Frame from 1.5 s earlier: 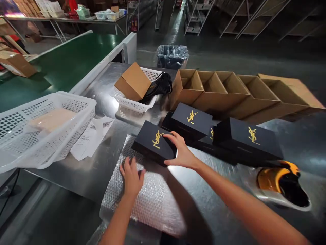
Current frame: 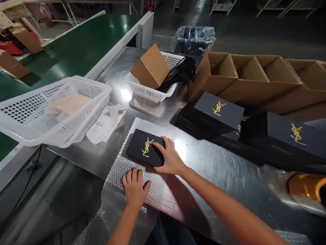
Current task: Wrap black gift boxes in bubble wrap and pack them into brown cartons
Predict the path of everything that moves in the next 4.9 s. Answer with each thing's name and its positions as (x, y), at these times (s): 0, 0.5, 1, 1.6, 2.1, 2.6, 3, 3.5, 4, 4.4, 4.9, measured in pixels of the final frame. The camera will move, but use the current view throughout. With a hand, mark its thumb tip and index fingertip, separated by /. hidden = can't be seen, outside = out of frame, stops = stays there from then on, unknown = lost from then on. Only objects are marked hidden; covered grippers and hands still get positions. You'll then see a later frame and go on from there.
black gift box with gold logo: (146, 148) (148, 149) (148, 148) (151, 151) (151, 152) (153, 151) (151, 154) (142, 164) (139, 165) (154, 144) (150, 156)
long bubble wrap sheet: (135, 178) (139, 173) (140, 176) (143, 180) (142, 177) (147, 178) (147, 184) (130, 202) (111, 218) (119, 196) (110, 208)
left hand: (147, 179)/(141, 171) (152, 165)/(155, 152) (149, 164)/(154, 153) (153, 165)/(154, 131) (151, 164)/(151, 134) (149, 166)/(155, 136) (151, 169)/(154, 140) (147, 180)/(149, 162) (144, 188)/(144, 169) (157, 167)/(158, 151) unknown
right hand: (154, 168)/(152, 144) (160, 127)/(159, 121) (154, 133)/(154, 135) (147, 151)/(147, 134) (172, 136)/(174, 133) unknown

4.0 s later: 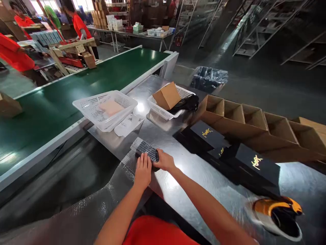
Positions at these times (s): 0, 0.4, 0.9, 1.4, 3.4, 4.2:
black gift box with gold logo: (148, 153) (160, 144) (156, 151) (153, 153) stops
long bubble wrap sheet: (125, 178) (131, 169) (124, 174) (116, 177) hidden (102, 186)
black utility knife: outside outside outside outside hidden (130, 158)
left hand: (148, 168)/(150, 157) (159, 157)/(161, 149) unknown
right hand: (154, 162)/(156, 151) (163, 153)/(168, 144) (159, 161)/(158, 152) (151, 169)/(149, 160) unknown

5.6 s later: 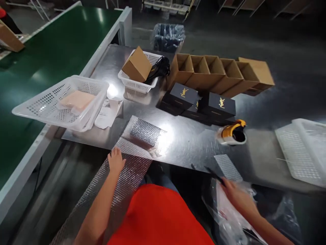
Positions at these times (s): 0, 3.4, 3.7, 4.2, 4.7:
black utility knife: (216, 176) (205, 145) stops
left hand: (123, 158)/(120, 149) (132, 139)/(121, 138) unknown
right hand: (216, 179)/(213, 175) (137, 139)/(135, 130) (139, 137)/(136, 131) (144, 143)/(137, 131) (148, 145)/(143, 133)

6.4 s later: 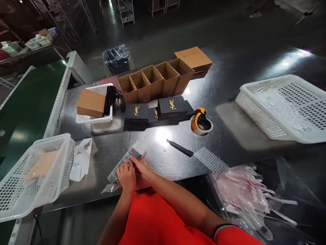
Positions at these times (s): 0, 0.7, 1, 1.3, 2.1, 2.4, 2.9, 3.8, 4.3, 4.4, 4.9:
black gift box with gold logo: (127, 165) (128, 164) (131, 161) (127, 165) (124, 164) (126, 162) (127, 165) (128, 161) (135, 169) (143, 175) (141, 176)
orange tape dispenser: (201, 122) (201, 122) (203, 122) (214, 135) (132, 161) (132, 163) (159, 196) (159, 193) (160, 192) (160, 191) (207, 214)
left hand: (131, 166)/(131, 161) (129, 172)/(127, 165) (128, 172)/(126, 166) (129, 172)/(126, 165) (125, 173)/(115, 163) (126, 174)/(118, 166) (129, 175)/(118, 155) (129, 175)/(123, 156) (143, 172)/(136, 158) (150, 179)/(144, 162) (144, 168)/(140, 159)

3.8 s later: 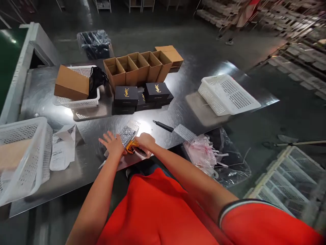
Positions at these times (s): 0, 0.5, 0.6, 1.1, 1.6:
black gift box with gold logo: (124, 138) (132, 144) (139, 148) (138, 148) (116, 145)
orange tape dispenser: (155, 161) (156, 160) (156, 160) (191, 168) (195, 114)
left hand: (126, 150)/(118, 135) (139, 145)/(131, 134) (146, 150)/(139, 137) (141, 140)/(135, 135) (111, 148)/(112, 147)

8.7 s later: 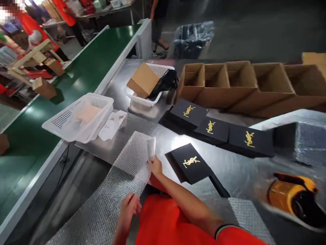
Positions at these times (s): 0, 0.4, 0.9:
long bubble wrap sheet: (125, 177) (131, 167) (131, 169)
left hand: (134, 187)/(138, 188) (139, 170)/(137, 156) (138, 171)/(141, 159)
right hand: (149, 161)/(149, 158) (179, 170)/(186, 157) (191, 166)/(196, 158)

